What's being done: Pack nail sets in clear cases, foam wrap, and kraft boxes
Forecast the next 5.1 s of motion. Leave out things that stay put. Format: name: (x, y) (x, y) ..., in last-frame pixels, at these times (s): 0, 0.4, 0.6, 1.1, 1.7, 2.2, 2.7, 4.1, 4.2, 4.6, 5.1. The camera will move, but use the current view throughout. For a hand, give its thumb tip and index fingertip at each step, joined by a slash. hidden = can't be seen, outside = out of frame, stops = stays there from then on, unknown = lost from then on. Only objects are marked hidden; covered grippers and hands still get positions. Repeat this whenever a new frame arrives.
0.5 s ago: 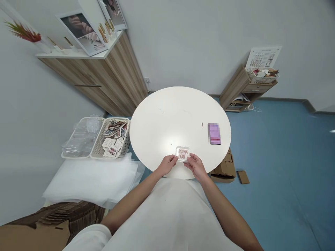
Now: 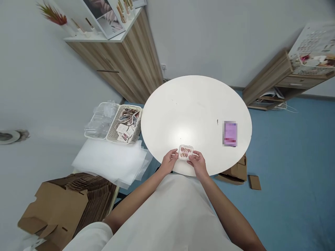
clear plastic case with nail set: (185, 152) (165, 142) (153, 137) (149, 128) stops
left hand: (178, 155)/(179, 151) (161, 148)/(160, 142) (150, 141)/(149, 136) (146, 130)/(146, 128) (146, 130)/(146, 126) (146, 132)/(143, 128) (147, 152)/(146, 148) (113, 158)/(115, 156) (112, 156)/(115, 156) (114, 156)/(116, 156) (105, 156)/(111, 153)
right hand: (190, 156)/(193, 153) (168, 145)/(171, 142) (156, 140)/(160, 136) (151, 133)/(155, 128) (151, 133)/(155, 127) (151, 135)/(157, 127) (155, 149)/(157, 142) (115, 158)/(117, 150) (117, 157)/(119, 149) (117, 156)/(113, 153) (110, 158)/(103, 154)

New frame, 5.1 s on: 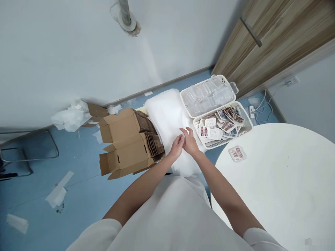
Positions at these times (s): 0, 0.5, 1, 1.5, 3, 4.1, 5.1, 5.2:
clear plastic case with nail set: (237, 153) (237, 153) (237, 153) (237, 153) (237, 153) (245, 189) (241, 203) (241, 203)
white foam wrap sheet: (171, 130) (176, 131) (185, 134) (225, 177) (246, 169) (238, 166) stops
left hand: (183, 137)/(184, 134) (180, 144)/(179, 138) (197, 162)/(184, 144) (239, 201)/(241, 179) (238, 196)/(239, 182) (235, 188)/(241, 183) (225, 211)/(231, 203) (221, 212)/(226, 204)
right hand: (183, 141)/(180, 130) (189, 142)/(182, 134) (217, 169)/(218, 155) (277, 221)/(290, 217) unknown

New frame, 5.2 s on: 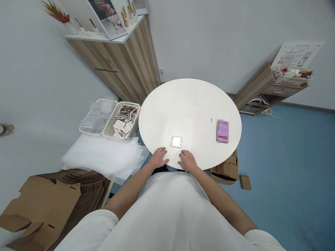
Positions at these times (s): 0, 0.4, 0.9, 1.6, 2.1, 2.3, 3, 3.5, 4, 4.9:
white foam wrap sheet: (178, 128) (179, 128) (182, 127) (182, 133) (181, 134) (182, 134) (181, 141) (179, 140) (178, 144) (179, 146)
left hand: (168, 159)/(168, 152) (167, 158)/(168, 153) (163, 148)/(165, 148) (166, 137)/(166, 140) (169, 143)/(174, 142) (172, 147)/(175, 141) (170, 152)/(172, 150) (168, 142)/(169, 141) (165, 140)/(162, 141) (170, 153)/(173, 148)
right hand: (180, 162)/(179, 157) (182, 154)/(181, 155) (188, 153)/(187, 153) (189, 146)/(189, 147) (182, 148)/(180, 145) (179, 149)/(179, 143) (176, 153)/(177, 152) (179, 142)/(180, 143) (188, 141)/(188, 139) (177, 155)/(177, 149)

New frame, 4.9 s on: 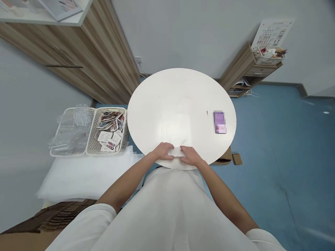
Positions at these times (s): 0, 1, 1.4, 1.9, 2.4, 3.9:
white foam wrap sheet: (176, 143) (175, 134) (176, 136) (175, 151) (174, 145) (174, 151)
left hand: (174, 157)/(175, 149) (163, 140)/(162, 137) (174, 149)/(177, 137) (172, 161)/(175, 152) (169, 148)/(169, 147) (171, 159)/(172, 151)
right hand: (181, 157)/(180, 150) (189, 139)/(187, 134) (180, 150)/(178, 142) (179, 162)/(178, 153) (181, 146)/(181, 147) (180, 160)/(178, 152)

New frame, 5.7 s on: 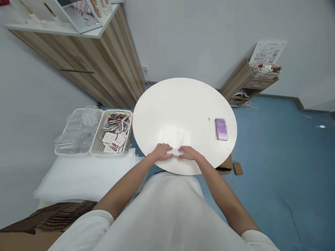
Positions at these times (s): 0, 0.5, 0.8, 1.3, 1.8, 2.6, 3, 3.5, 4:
white foam wrap sheet: (175, 149) (173, 143) (174, 142) (173, 142) (179, 142) (176, 144) (175, 145) (177, 145) (181, 143)
left hand: (172, 155)/(173, 151) (164, 143)/(161, 147) (164, 144)/(163, 138) (174, 152)/(178, 144) (179, 153)/(184, 146) (172, 158)/(165, 148) (170, 149)/(161, 146) (171, 146)/(167, 145) (178, 146)/(177, 147)
right hand: (179, 158)/(179, 152) (183, 141)/(183, 140) (186, 142)/(190, 136) (183, 145)/(185, 141) (189, 147)/(189, 146) (186, 151)/(184, 142) stops

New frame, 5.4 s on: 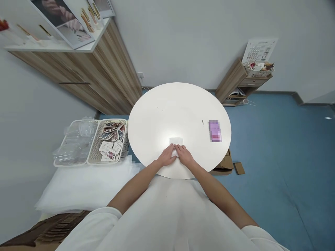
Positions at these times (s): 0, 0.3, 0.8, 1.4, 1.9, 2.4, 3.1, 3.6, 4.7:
white foam wrap sheet: (176, 146) (175, 151) (175, 153) (177, 150) (177, 150) (170, 147) (139, 132) stops
left hand: (175, 157)/(178, 148) (172, 158)/(177, 152) (173, 157)/(173, 156) (170, 155)/(170, 150) (171, 154)/(170, 153) (165, 152)/(164, 150) (136, 141)/(133, 136) (138, 142)/(132, 136) (96, 221)/(92, 220)
right hand: (180, 157)/(174, 147) (180, 159)/(176, 153) (180, 156)/(177, 152) (182, 156)/(180, 150) (183, 164)/(181, 152) (175, 158)/(174, 149) (143, 141)/(144, 133) (142, 142)/(143, 133) (121, 191)/(118, 188)

